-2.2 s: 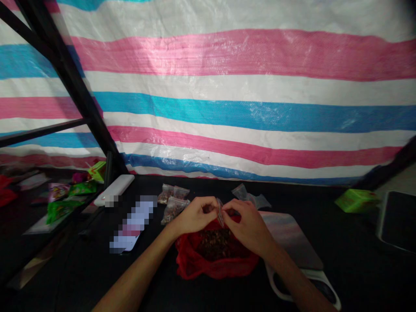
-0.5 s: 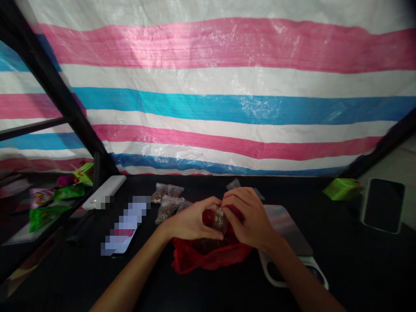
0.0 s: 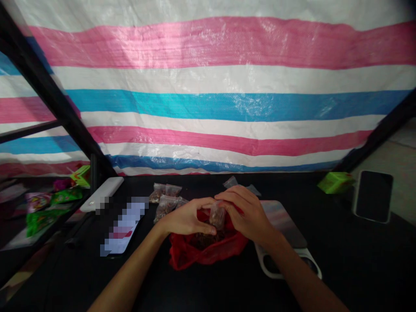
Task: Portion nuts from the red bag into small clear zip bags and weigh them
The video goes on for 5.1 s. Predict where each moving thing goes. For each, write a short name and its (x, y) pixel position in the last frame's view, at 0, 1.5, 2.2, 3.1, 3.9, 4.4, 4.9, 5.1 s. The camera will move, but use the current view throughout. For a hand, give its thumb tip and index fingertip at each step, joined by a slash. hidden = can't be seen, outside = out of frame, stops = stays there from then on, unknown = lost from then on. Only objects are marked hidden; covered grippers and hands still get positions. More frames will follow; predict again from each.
small clear zip bag: (217, 216) (214, 185) stops
small clear zip bag: (182, 205) (186, 209) (209, 201) (209, 199) (210, 203) (212, 208) (211, 200) (211, 201)
left hand: (220, 236)/(225, 216) (184, 202)/(189, 202) (204, 198)/(214, 191) (212, 194)/(212, 205) (213, 201)/(211, 211) (210, 208)/(206, 213) (205, 188)/(203, 206) (208, 187)/(205, 196)
right hand: (225, 202)/(216, 201) (248, 187)/(239, 187) (218, 200)/(214, 188) (214, 203)/(212, 201) (214, 207)/(214, 205) (217, 206)/(217, 209) (222, 198)/(222, 202) (221, 203)/(218, 205)

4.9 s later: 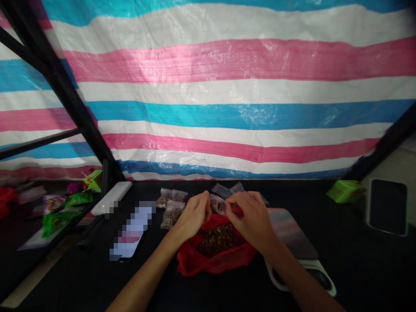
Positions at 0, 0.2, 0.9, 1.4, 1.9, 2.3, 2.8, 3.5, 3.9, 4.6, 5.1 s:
small clear zip bag: (218, 205) (218, 205) (226, 216) (226, 218) (224, 220) (208, 193) stops
small clear zip bag: (172, 214) (172, 214) (172, 214) (172, 214) (172, 214) (172, 214) (190, 212) (215, 208) (212, 207) (218, 212) (219, 211)
left hand: (211, 193)/(209, 211) (214, 191)/(211, 200) (231, 232)/(222, 206) (231, 231)/(228, 208) (232, 236)/(232, 220) (205, 193)/(205, 185) (182, 207)/(181, 199) (214, 205)/(222, 196) (215, 204)/(215, 196) (220, 214)/(219, 221) (219, 213)/(218, 220)
right hand: (228, 203)/(228, 206) (227, 208)/(225, 209) (226, 210)/(223, 204) (231, 208)/(227, 207) (232, 210)/(227, 209) (241, 201)/(234, 192) (239, 202)/(231, 196) (226, 205)/(221, 200) (224, 206)/(223, 208) (221, 214)/(221, 218) (221, 214)/(218, 217)

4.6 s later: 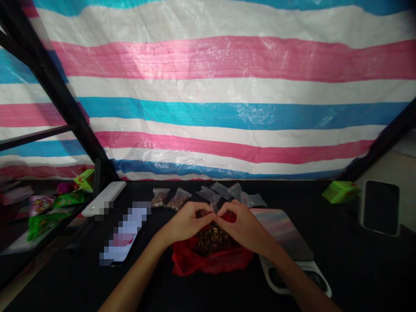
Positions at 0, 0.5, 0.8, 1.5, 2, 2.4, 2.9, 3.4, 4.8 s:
small clear zip bag: (215, 215) (216, 214) (215, 214) (215, 212) (219, 209) (214, 217) (214, 224) (217, 223) (237, 196)
left hand: (217, 216)/(216, 224) (216, 216)/(215, 223) (217, 213)/(217, 218) (206, 215)/(201, 219) (210, 226)/(212, 230) (206, 230)/(210, 222) (215, 240)/(212, 214) (218, 239)/(220, 199) (204, 206)/(211, 207)
right hand: (218, 217)/(218, 220) (218, 216)/(215, 219) (218, 213)/(213, 204) (226, 211)/(220, 203) (223, 201)/(224, 188) (221, 206)/(223, 200) (224, 213)/(223, 211) (224, 212)/(219, 210) (250, 185)/(255, 182)

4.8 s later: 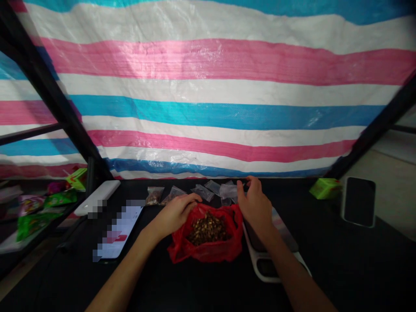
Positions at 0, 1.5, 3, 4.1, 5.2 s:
small clear zip bag: (174, 194) (204, 204) (201, 211) (205, 213) (205, 214)
left hand: (196, 203)/(203, 204) (200, 209)/(212, 202) (202, 211)/(202, 217) (204, 209)/(205, 214) (206, 211)/(205, 214)
right hand: (240, 182)/(245, 179) (211, 203)/(210, 203) (205, 214)/(207, 219) (209, 214)/(210, 218) (208, 210)/(205, 213)

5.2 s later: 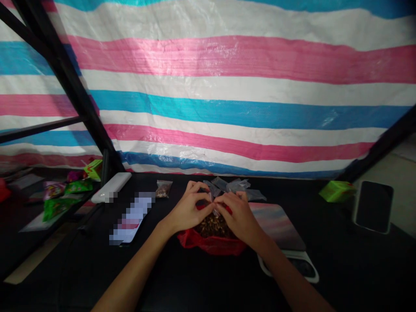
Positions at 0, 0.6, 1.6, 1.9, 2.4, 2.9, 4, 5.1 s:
small clear zip bag: (214, 208) (214, 207) (225, 211) (220, 200) (220, 200) (215, 212) (218, 208) (243, 187)
left hand: (215, 206)/(214, 208) (216, 211)/(216, 214) (215, 212)/(219, 217) (208, 194)/(208, 200) (204, 199)/(211, 206) (212, 231)/(222, 200) (225, 226)/(228, 209) (208, 199)/(210, 187)
right hand: (216, 205)/(214, 208) (217, 205)/(216, 207) (230, 192)/(226, 188) (234, 193)/(224, 185) (234, 201)/(228, 188) (229, 209)/(221, 196) (226, 210)/(226, 211) (259, 183)/(259, 178)

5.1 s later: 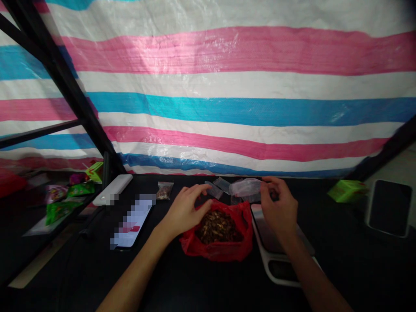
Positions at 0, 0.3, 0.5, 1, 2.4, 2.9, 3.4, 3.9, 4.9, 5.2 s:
red plastic bag of nuts: (216, 231) (222, 235) (219, 239) (216, 240) (202, 233) stops
small clear zip bag: (246, 188) (259, 188) stops
small clear zip bag: (164, 191) (164, 191) (164, 191) (164, 191) (211, 184) (209, 200) (207, 205) (208, 200) (212, 198) (210, 203)
left hand: (210, 202)/(211, 189) (199, 229)/(192, 212) (198, 229)/(194, 216) (182, 219)/(181, 212) (204, 189)/(211, 178) (206, 197)/(207, 199) (207, 198)/(207, 202) (211, 204)/(208, 201) (204, 215)/(200, 213) (211, 221)/(205, 199)
right hand: (263, 184)/(263, 179) (272, 190)/(271, 186) (272, 187)/(269, 182) (243, 210)/(235, 204) (217, 186)/(213, 187) (212, 196)/(210, 198) (208, 204)/(207, 206) (209, 201)/(205, 203) (216, 190)/(216, 183) (214, 202)/(211, 193)

